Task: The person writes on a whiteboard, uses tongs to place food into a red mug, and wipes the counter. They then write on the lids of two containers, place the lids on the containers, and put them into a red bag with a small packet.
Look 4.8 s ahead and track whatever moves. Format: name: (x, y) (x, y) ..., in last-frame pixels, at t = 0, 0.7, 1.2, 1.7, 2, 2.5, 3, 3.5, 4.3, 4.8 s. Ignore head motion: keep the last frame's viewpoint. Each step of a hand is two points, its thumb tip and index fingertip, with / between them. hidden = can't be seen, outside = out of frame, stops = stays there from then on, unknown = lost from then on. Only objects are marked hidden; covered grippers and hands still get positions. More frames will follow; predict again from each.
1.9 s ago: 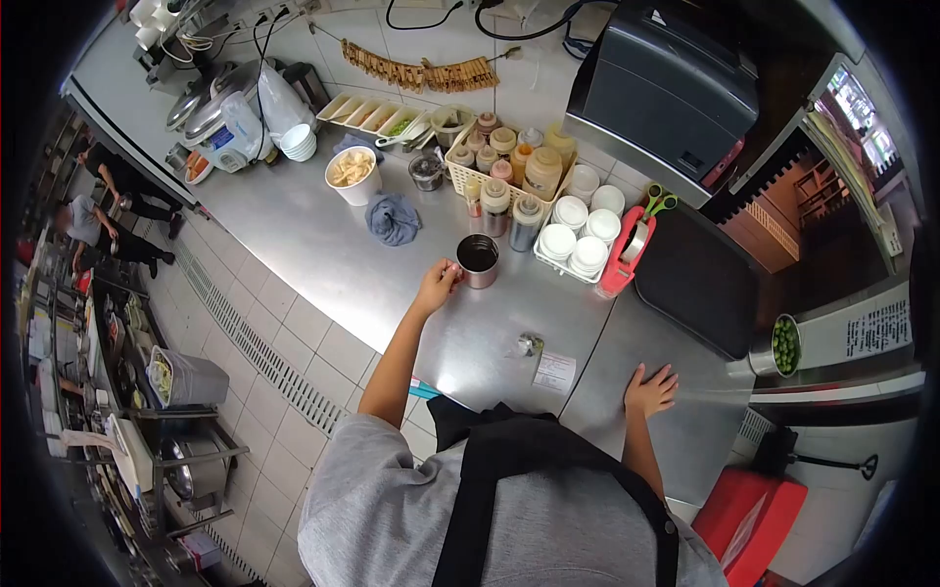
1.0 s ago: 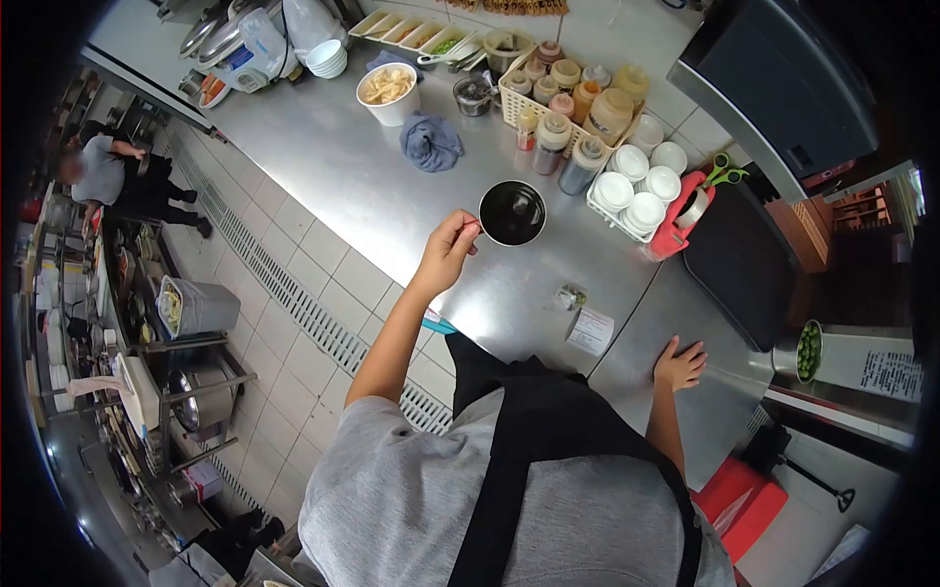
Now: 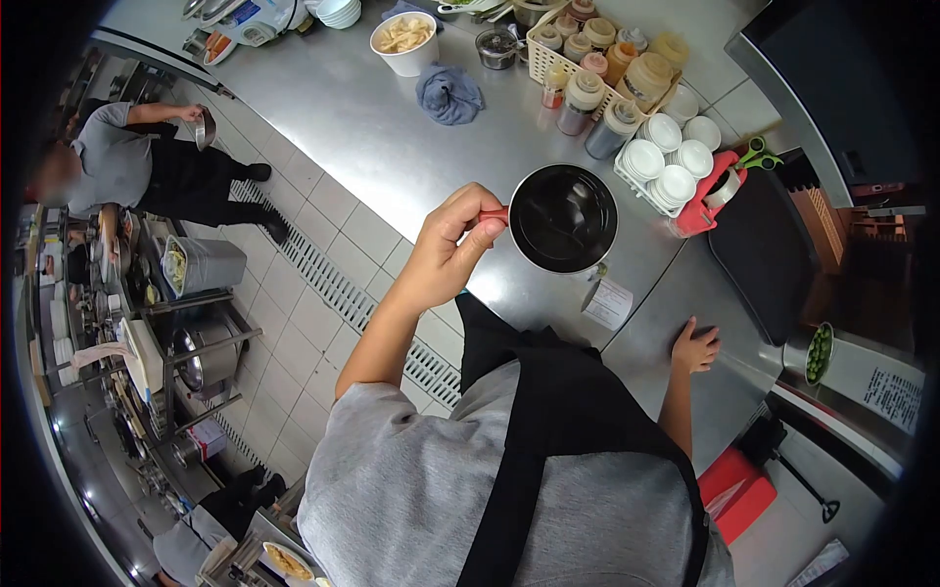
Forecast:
red mug: (561, 219) (562, 221) (564, 231) (530, 216) (522, 201) stops
left hand: (505, 217)/(503, 220) (504, 221)/(503, 226) (507, 232)/(505, 235) (482, 227)/(480, 232) (488, 211)/(494, 221) (500, 195)/(501, 202) unknown
right hand: (692, 315)/(717, 325) (617, 387)/(609, 374) (637, 294)/(639, 281) (593, 228)/(595, 216) (597, 236)/(599, 228) (685, 277)/(684, 267) (672, 304)/(670, 298) (663, 299)/(660, 292) unknown

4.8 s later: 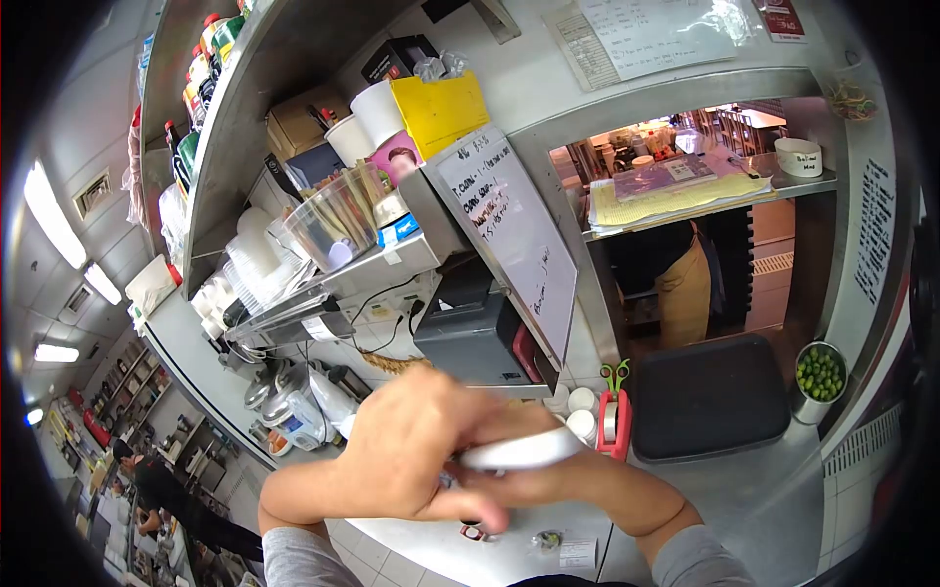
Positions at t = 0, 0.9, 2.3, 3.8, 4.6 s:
white marker pen: (511, 452) (461, 476) hidden hidden hidden
black marker cap: (295, 253) (423, 479) (305, 515) hidden (441, 541)
left hand: (515, 496)/(485, 408) (414, 491)/(403, 486) (322, 507)/(311, 508) (329, 482)/(325, 475) (448, 532)/(448, 529)
right hand: (457, 473)/(454, 451) (408, 483)/(420, 478) (572, 173)/(562, 175) (257, 178)/(270, 150) (318, 425)/(300, 413)

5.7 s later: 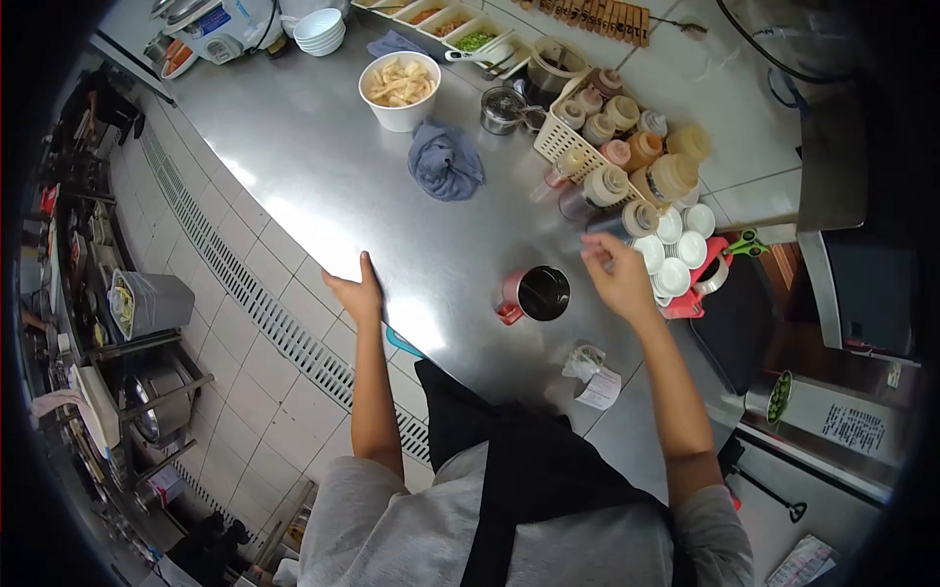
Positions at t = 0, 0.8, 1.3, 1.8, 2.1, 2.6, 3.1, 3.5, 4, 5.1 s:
metal tongs: (535, 100) (499, 72) (510, 74) (418, 40) (80, 203) (520, 349) (504, 429) (598, 329) (588, 312) (575, 296)
right hand: (586, 251)/(585, 233) (490, 84)/(502, 92) (502, 86)/(511, 97) (427, 61)/(432, 62) (123, 219)/(174, 207) (549, 401)/(569, 408) (545, 442)/(567, 442) (641, 340)/(658, 347) (625, 316)/(647, 322) (613, 282)/(627, 301)

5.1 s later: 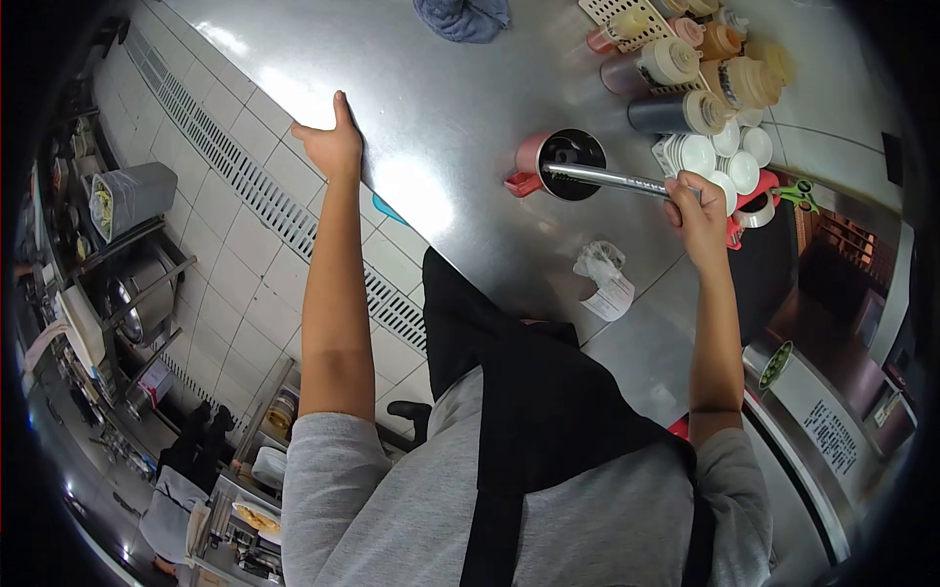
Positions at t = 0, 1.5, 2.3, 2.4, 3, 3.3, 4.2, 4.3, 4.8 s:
metal tongs: (614, 179) (582, 212) (409, 360) (404, 360) outside hidden hidden hidden hidden
blue cloth: (461, 16) (461, 16) (461, 16) (461, 16) (461, 16) (461, 16) (322, 309) (344, 311) (444, 246)
left hand: (345, 88)/(295, 124) (339, 109)/(289, 120) (332, 334)/(321, 322) (327, 331)/(318, 322) (279, 318)/(276, 327) (302, 364)/(302, 379) (317, 307)/(335, 293) (342, 312)/(354, 307) (324, 266)/(318, 244)
right hand: (667, 175)/(680, 204) (667, 230)/(681, 252) (479, 386)/(520, 385) (471, 388)/(513, 386) outside outside (332, 329)/(316, 301) (352, 334)/(336, 306) (452, 327)/(435, 292)

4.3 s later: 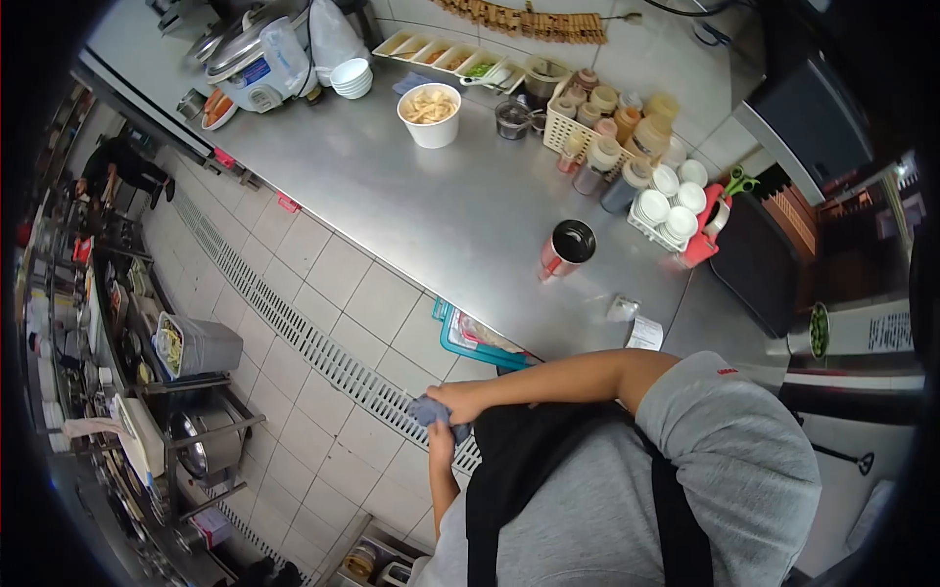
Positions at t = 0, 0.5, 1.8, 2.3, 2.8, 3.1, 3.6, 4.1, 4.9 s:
red mug: (568, 247) (568, 247) (571, 247) (546, 273) (481, 456) outside outside outside outside
blue cloth: (435, 415) (509, 342) (506, 155) stops
left hand: (435, 411)/(443, 411) (422, 358)/(417, 340) (558, 259)/(566, 267) (532, 296)/(534, 303) (446, 517)/(458, 521) outside outside outside outside
right hand: (449, 414)/(433, 394) (530, 375)/(512, 349) (585, 345)/(579, 337) (563, 345)/(563, 336) (549, 331)/(556, 329) (549, 336)/(555, 333) (550, 336)/(557, 334) (556, 340)/(558, 332) (557, 347)/(564, 341)

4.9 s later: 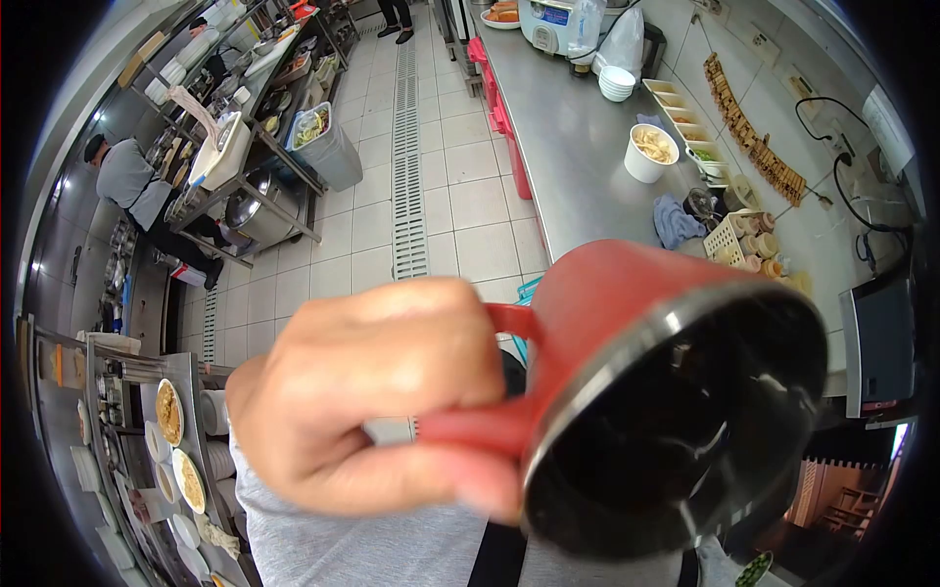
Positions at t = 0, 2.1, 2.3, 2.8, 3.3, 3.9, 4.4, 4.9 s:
red mug: (661, 396) (678, 275) stops
white marker pen: hidden hidden hidden hidden hidden hidden (784, 377) (841, 544)
black marker cap: hidden hidden hidden hidden hidden (491, 260) (771, 337) (678, 262)

